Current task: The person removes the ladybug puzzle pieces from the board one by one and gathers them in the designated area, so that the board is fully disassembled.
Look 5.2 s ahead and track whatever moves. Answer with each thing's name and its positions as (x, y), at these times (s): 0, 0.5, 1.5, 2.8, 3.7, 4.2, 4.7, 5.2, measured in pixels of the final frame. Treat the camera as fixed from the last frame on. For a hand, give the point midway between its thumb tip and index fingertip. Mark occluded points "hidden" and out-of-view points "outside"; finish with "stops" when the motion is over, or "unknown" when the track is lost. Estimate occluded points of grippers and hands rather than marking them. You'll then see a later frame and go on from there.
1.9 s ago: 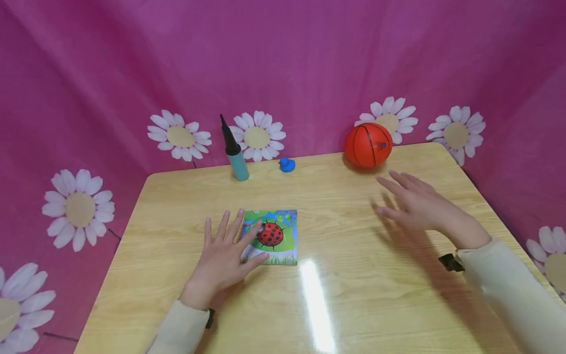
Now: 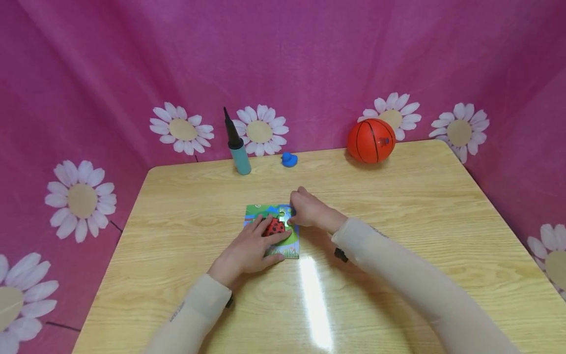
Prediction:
blue and green corner puzzle piece: (287, 211) (289, 212) (346, 206) (374, 200) stops
right hand: (294, 215) (295, 214) (349, 200) (359, 192) (284, 219) (281, 219) stops

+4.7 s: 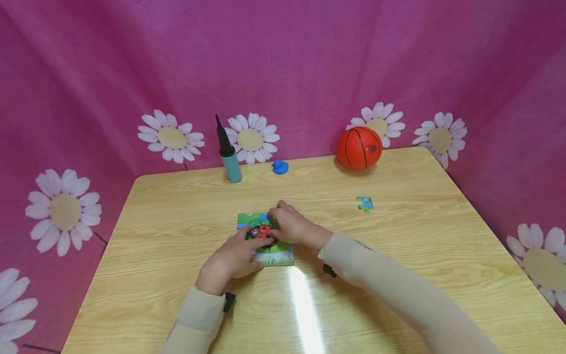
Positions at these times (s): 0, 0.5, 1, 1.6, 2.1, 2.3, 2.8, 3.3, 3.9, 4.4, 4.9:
blue, green and red edge puzzle piece: (264, 219) (265, 220) (263, 219) (310, 211) (335, 205) stops
right hand: (272, 223) (273, 221) (271, 219) (314, 207) (338, 203) (338, 202) (337, 202) (309, 206) (259, 225) (254, 222) (255, 221)

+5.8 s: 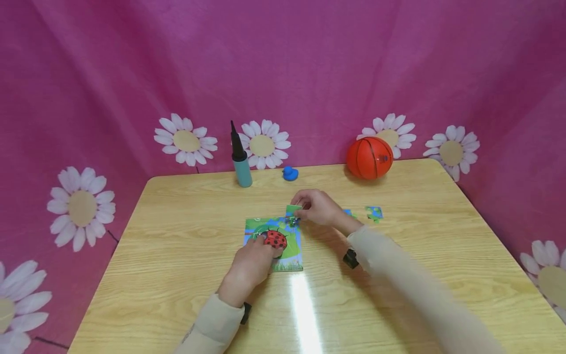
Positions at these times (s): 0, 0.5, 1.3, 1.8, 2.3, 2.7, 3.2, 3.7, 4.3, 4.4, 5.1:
green corner puzzle piece with ladybug eye: (294, 213) (324, 214) stops
red and light green edge puzzle piece: (292, 242) (292, 242) (292, 242) (292, 242) (290, 240) (289, 239) (296, 231) (340, 230) (378, 238) stops
left hand: (281, 257) (283, 256) (282, 257) (287, 259) (290, 264) stops
right hand: (296, 209) (326, 212) (314, 215) (289, 242) (291, 240) (292, 242) (299, 235) (341, 227) (376, 235) stops

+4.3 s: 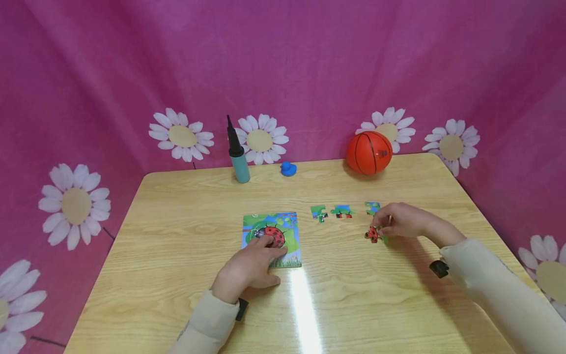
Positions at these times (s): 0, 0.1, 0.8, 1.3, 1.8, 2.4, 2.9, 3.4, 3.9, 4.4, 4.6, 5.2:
red black-spotted puzzle piece: (274, 239) (274, 239) (274, 239) (274, 239) (274, 239) (273, 236) (271, 235) (269, 236) (273, 235) (313, 238) (332, 243) (350, 239)
left hand: (288, 261) (288, 261) (288, 261) (288, 260) (287, 261) (285, 260) (276, 259) (263, 252) (259, 252) (263, 249) stops
right hand: (375, 231) (375, 230) (376, 230) (375, 230) (327, 226) (278, 237) (275, 238) (274, 237) (277, 228) (316, 231) (334, 235) (351, 229)

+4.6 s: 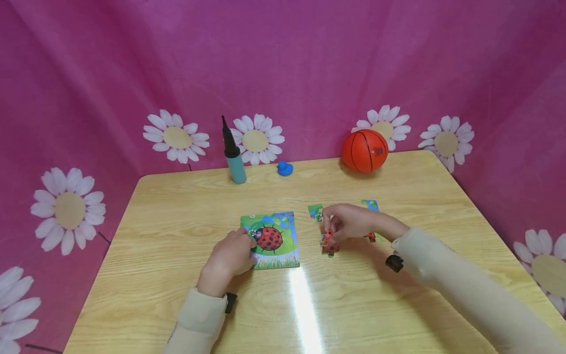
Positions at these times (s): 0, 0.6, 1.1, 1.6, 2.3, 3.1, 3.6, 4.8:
red black-spotted puzzle piece: (330, 242) (348, 237) stops
green puzzle piece with ladybug face: (254, 237) (254, 237) (254, 237) (252, 239) (250, 241) (251, 240) (257, 242) (319, 243)
left hand: (261, 250) (263, 251) (262, 251) (262, 245) (253, 237) unknown
right hand: (332, 234) (349, 228) (351, 228) (321, 221) (265, 246) (260, 240) (265, 235) (322, 235)

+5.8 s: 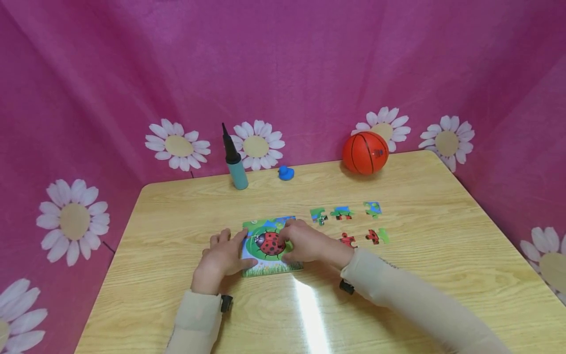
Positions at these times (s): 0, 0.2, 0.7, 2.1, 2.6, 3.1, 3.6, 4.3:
light green and white corner puzzle piece: (293, 264) (293, 263) (293, 264) (362, 276) (393, 278) (392, 278) (392, 279) hidden
right hand: (285, 252) (287, 252) (286, 253) (359, 262) (390, 265) (391, 262) (372, 255) (288, 247)

